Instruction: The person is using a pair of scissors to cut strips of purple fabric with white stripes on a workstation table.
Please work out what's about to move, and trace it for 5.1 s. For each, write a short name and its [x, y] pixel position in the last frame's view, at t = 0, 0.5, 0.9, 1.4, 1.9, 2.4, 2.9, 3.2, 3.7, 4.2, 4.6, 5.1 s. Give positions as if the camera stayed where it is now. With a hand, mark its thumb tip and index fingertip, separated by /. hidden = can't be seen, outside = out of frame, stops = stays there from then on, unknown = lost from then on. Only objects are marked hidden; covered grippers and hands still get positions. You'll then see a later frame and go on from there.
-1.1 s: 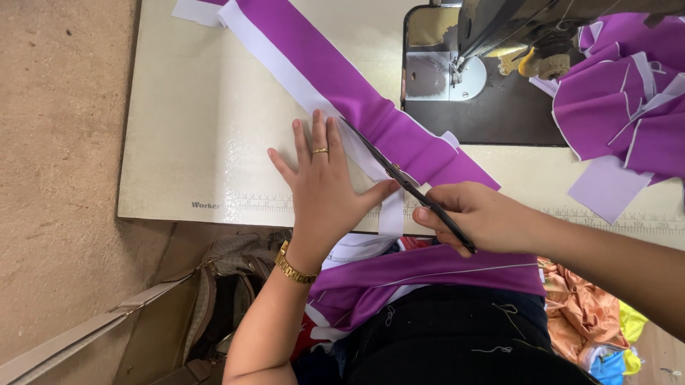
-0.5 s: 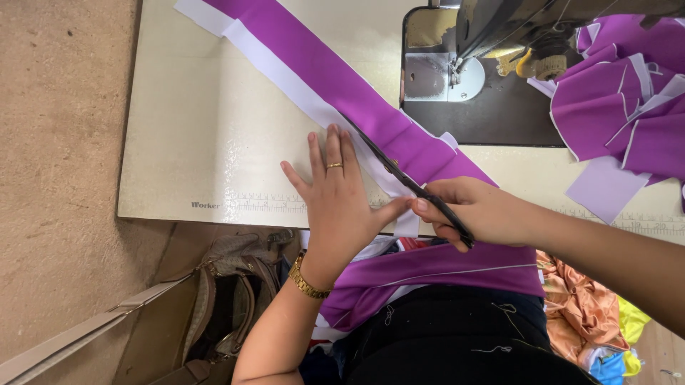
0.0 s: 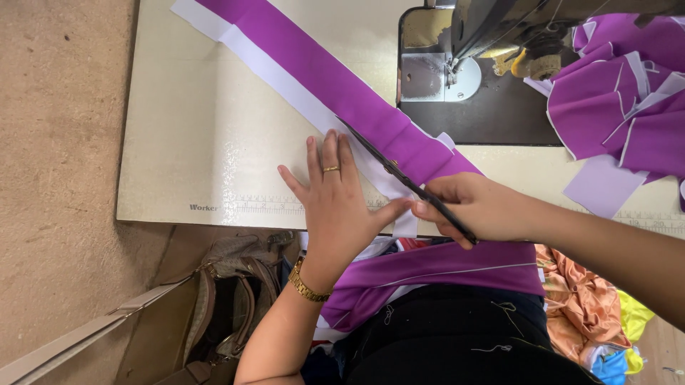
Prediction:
black metal scissors: [407, 181] [399, 167] [435, 203] [416, 189] [417, 194] [409, 201] [406, 198] [411, 199] [389, 180] [375, 168] [372, 165] [351, 146]
purple fabric strip with white edge: [351, 102] [344, 101] [339, 109] [337, 111] [338, 111] [340, 115] [339, 114] [340, 114] [340, 114] [340, 113] [339, 113] [335, 110]
left hand: [415, 202]/[342, 136] [416, 200]/[343, 137] [385, 175]/[325, 122] [380, 169]/[304, 114] [353, 166]/[309, 117] [368, 174]/[311, 126] stops
right hand: [411, 207]/[441, 223] [403, 195]/[437, 209] [448, 236]/[482, 248] [423, 214]/[457, 227] [423, 223]/[453, 236] [417, 229]/[450, 244] [411, 228]/[441, 242] [416, 233]/[446, 243] [388, 209]/[426, 226] [370, 190]/[410, 208] [369, 189]/[404, 203] [346, 169]/[382, 182]

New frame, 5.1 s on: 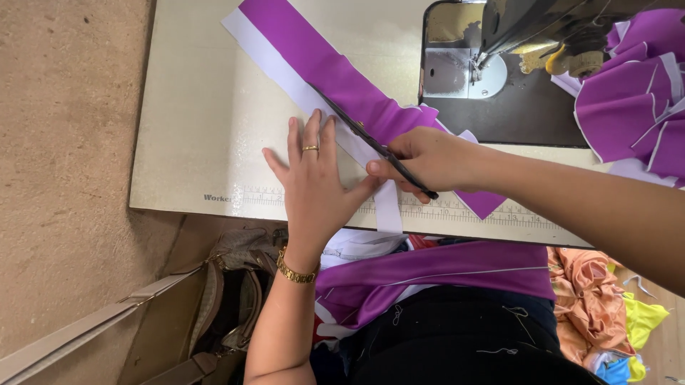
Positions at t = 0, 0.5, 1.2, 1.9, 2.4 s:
black metal scissors: [372, 142] [357, 123] [340, 104] [334, 91] [385, 140]
purple fabric strip with white edge: [356, 105] [358, 100] [351, 95] [351, 93] [390, 127]
left hand: [384, 171]/[332, 122] [386, 174]/[333, 121] [384, 174]/[332, 124] [387, 179]/[336, 124] [338, 109]/[312, 80]
right hand: [366, 165]/[402, 180] [340, 139]/[388, 163] [325, 123]/[369, 135] [323, 110]/[372, 136] [382, 156]/[410, 179]

